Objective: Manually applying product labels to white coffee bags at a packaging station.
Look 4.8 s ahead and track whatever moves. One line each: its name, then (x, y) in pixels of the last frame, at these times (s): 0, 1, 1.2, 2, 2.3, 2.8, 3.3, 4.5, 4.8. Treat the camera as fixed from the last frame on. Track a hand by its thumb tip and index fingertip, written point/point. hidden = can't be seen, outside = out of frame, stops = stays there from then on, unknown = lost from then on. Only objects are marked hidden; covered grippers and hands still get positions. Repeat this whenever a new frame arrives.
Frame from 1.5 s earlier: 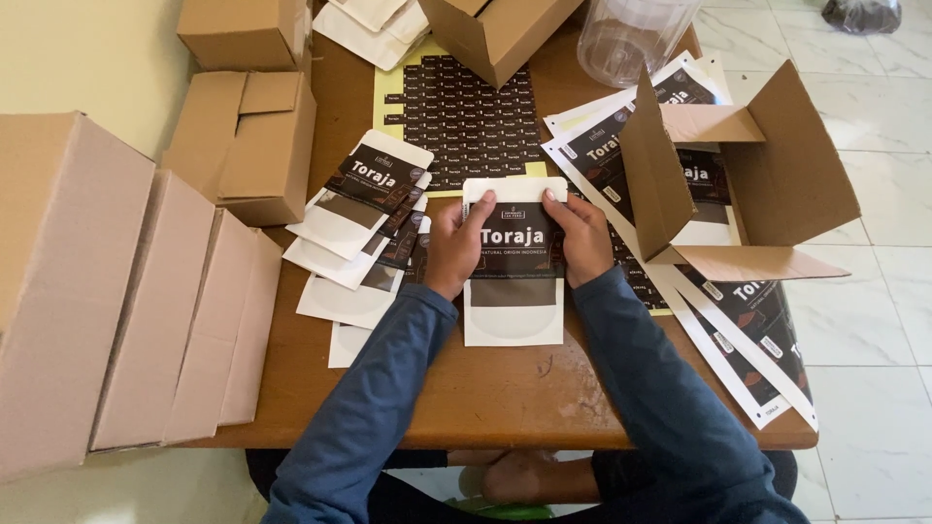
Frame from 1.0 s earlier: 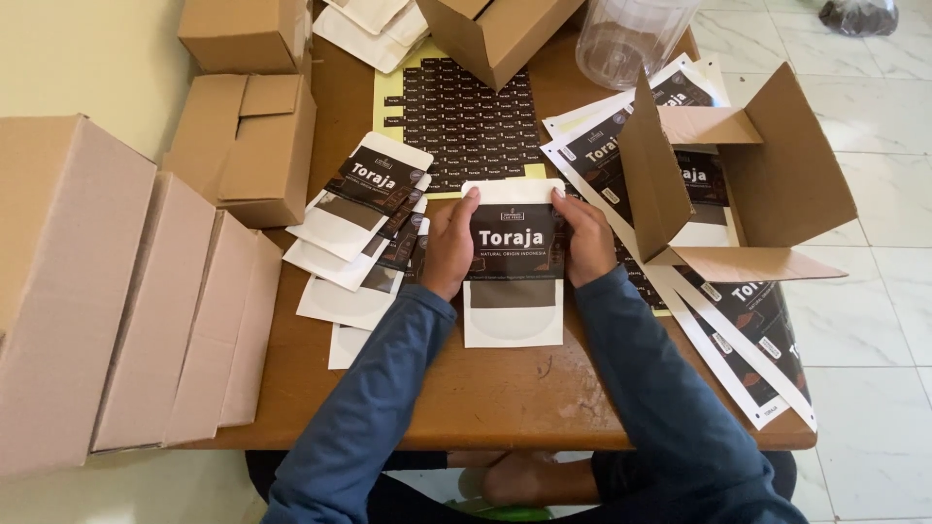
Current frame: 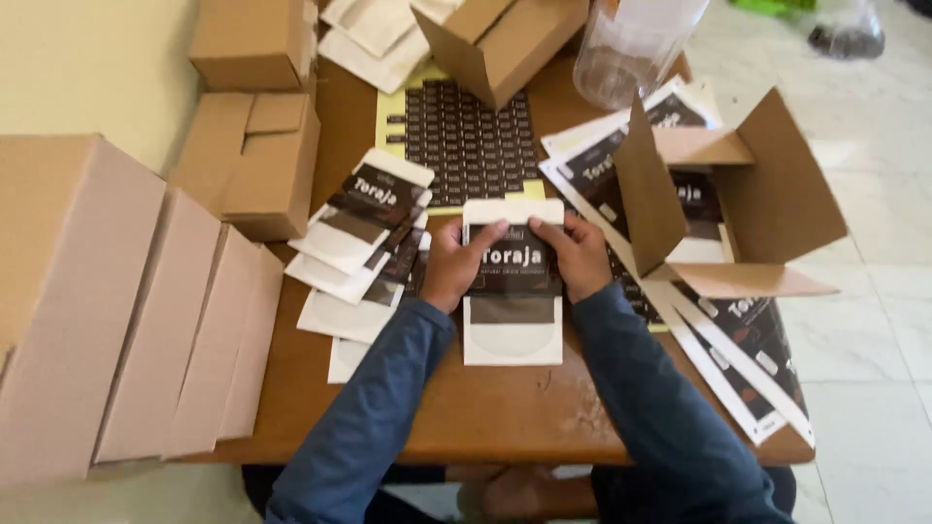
white coffee bag with dark Toraja label: (513, 279) (522, 247) (521, 246) (505, 213) (504, 211) (504, 210) (511, 208) (512, 200) (515, 196)
left hand: (526, 220)/(496, 218) (522, 236)/(509, 240) (515, 221)/(507, 236) (505, 216)/(499, 217) (501, 211)/(495, 213) (503, 215)/(497, 221) (512, 221)/(504, 235) (517, 225)/(503, 226) (509, 220)/(502, 227)

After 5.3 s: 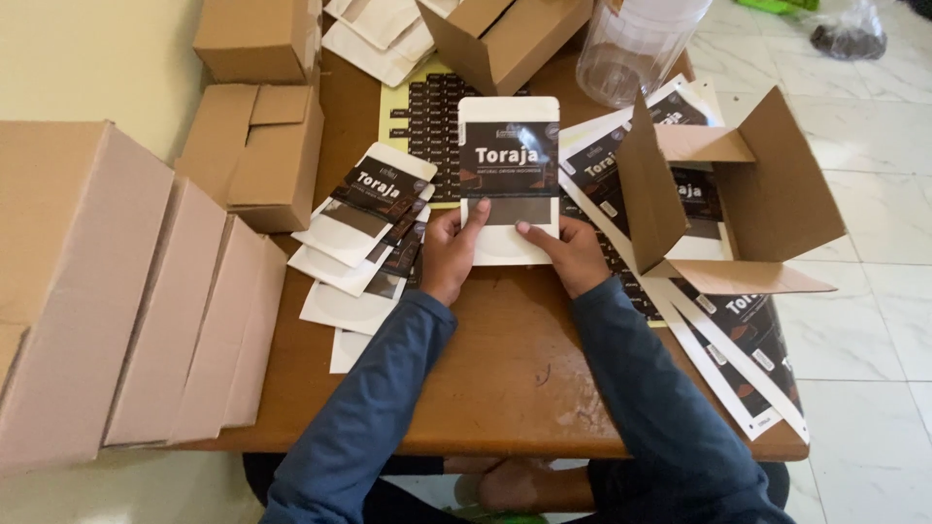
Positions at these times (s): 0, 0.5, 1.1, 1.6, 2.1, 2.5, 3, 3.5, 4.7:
white coffee bag with dark Toraja label: (508, 182) (520, 179) (520, 176) (521, 174) (524, 163) (517, 153) (521, 143) (526, 145) (520, 164)
left hand: (481, 208)/(484, 223) (519, 219)/(506, 230) (480, 207)/(489, 234) (524, 224)/(507, 233) (524, 230)/(509, 222) (512, 217)/(507, 220) (496, 208)/(499, 205) stops
right hand: (517, 227)/(522, 228) (531, 214)/(530, 223) (545, 202)/(534, 219) (521, 225)/(528, 225) (540, 208)/(532, 220) (533, 219)/(536, 217) (548, 209)/(540, 205) (539, 214)/(537, 211) (556, 207)/(551, 209)

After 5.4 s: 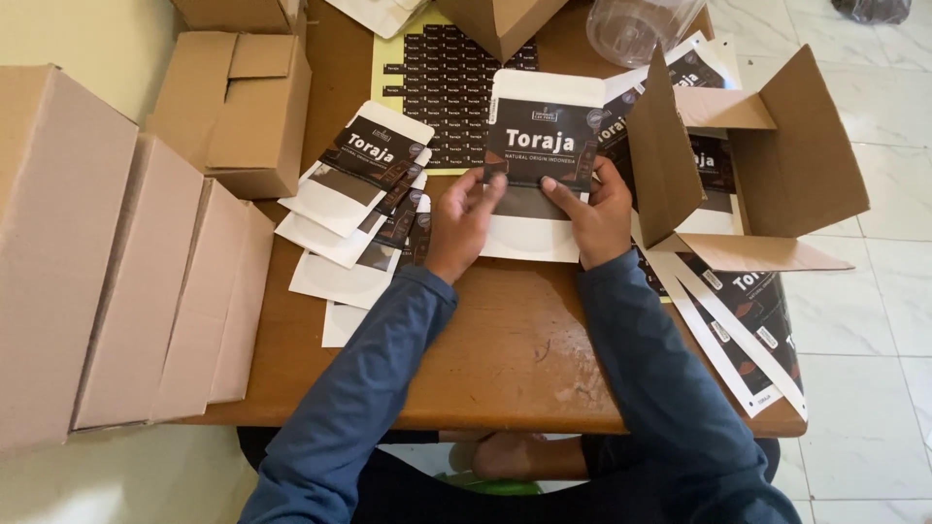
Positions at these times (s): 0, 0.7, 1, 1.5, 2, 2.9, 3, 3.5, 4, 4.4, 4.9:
white coffee bag with dark Toraja label: (539, 167) (520, 180) (517, 180) (532, 205) (525, 214) (522, 228) (524, 226) (525, 237) (523, 252) (520, 251) (513, 249)
left hand: (505, 176)/(503, 173) (525, 196)/(501, 183) (504, 176)/(502, 179) (521, 194)/(510, 182) (490, 169)/(504, 187) (487, 162)/(500, 192) (496, 168)/(498, 177) (487, 167)/(493, 170) (501, 174)/(491, 218) (477, 166)/(473, 214) (515, 179)/(511, 183)
right hand: (545, 180)/(570, 161) (531, 189)/(550, 173) (541, 176)/(539, 172) (534, 178)/(543, 176) (555, 169)/(546, 179) (547, 176)/(541, 182) (550, 177)/(543, 180) (542, 174)/(542, 179) (544, 176)/(544, 185) (579, 149)/(541, 175) (545, 180)/(548, 196)

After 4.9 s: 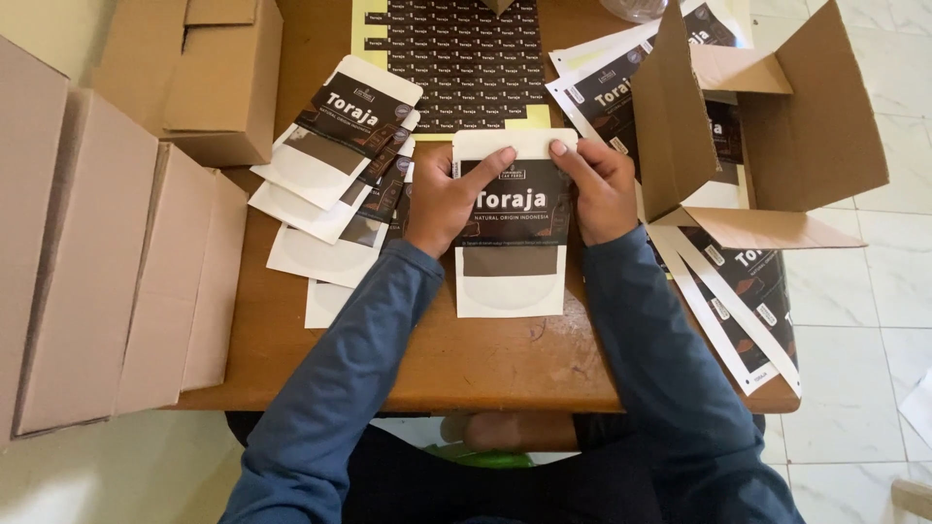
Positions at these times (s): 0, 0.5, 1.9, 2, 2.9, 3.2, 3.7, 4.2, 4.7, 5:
white coffee bag with dark Toraja label: (511, 223) (512, 230) (509, 219) (504, 214) (534, 205) (531, 211) (529, 207) (524, 209) (517, 212) (510, 218)
left hand: (516, 145)/(510, 150) (523, 159)/(514, 149) (474, 130)/(474, 174) (461, 123)/(475, 170) (496, 136)/(490, 145) (496, 143)/(484, 150) (498, 142)/(490, 150) (497, 143)/(491, 147) (503, 138)/(497, 141) (501, 140)/(501, 150)
right hand: (547, 146)/(549, 165) (523, 163)/(534, 163) (544, 151)/(553, 158) (551, 142)/(551, 152) (580, 135)/(580, 153) (577, 137)/(576, 155) (576, 135)/(578, 156) (568, 138)/(569, 156) (563, 141)/(567, 164) (554, 147)/(559, 166)

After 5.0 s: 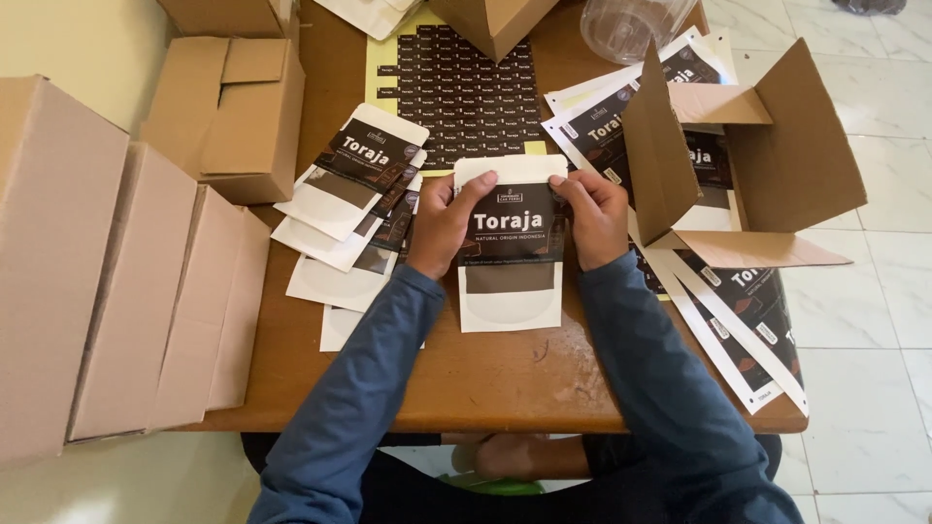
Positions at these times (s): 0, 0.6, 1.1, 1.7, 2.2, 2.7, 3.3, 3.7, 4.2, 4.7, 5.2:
white coffee bag with dark Toraja label: (510, 245) (504, 246) (502, 249) (510, 253) (515, 258) (511, 249) (528, 225) (526, 206) (509, 192) (489, 186) (485, 180)
left hand: (497, 175)/(499, 184) (503, 184)/(496, 168) (512, 197)/(497, 164) (516, 189)/(496, 195) (524, 195)/(514, 199) (501, 172)/(490, 210) (454, 171)/(436, 129) (514, 185)/(503, 206) (457, 173)/(461, 221) (437, 183)/(446, 169) (443, 176)/(445, 163)
right hand: (549, 179)/(554, 197) (534, 186)/(538, 204) (522, 182)/(523, 202) (520, 179)/(528, 207) (518, 189)/(525, 198) (534, 182)/(534, 187) (565, 165)/(561, 163) (586, 143)/(564, 152) (534, 198)/(553, 202) (549, 196)/(525, 213) (510, 220)/(519, 226)

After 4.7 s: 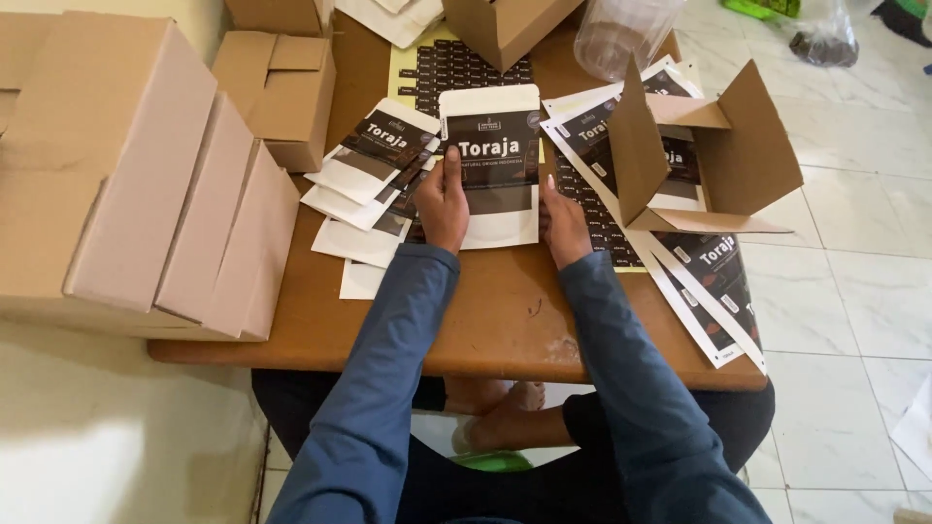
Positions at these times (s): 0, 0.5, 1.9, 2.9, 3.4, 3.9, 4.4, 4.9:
white coffee bag with dark Toraja label: (491, 167) (488, 161) (504, 143) (514, 140) (519, 141) (527, 152) (539, 155) (760, 146)
left hand: (446, 162)/(453, 154) (453, 151)/(454, 145) (469, 147)/(473, 148) (524, 171)/(496, 150) (483, 160)/(482, 157) (513, 200)/(499, 171) (509, 239)/(504, 197) (620, 190)/(635, 132)
right hand: (542, 176)/(521, 195) (509, 197)/(516, 204) (540, 169)/(547, 197) (551, 163)/(546, 187) (541, 192)/(541, 191) (555, 188)/(543, 196) (566, 215)/(566, 196) (816, 198)/(831, 167)

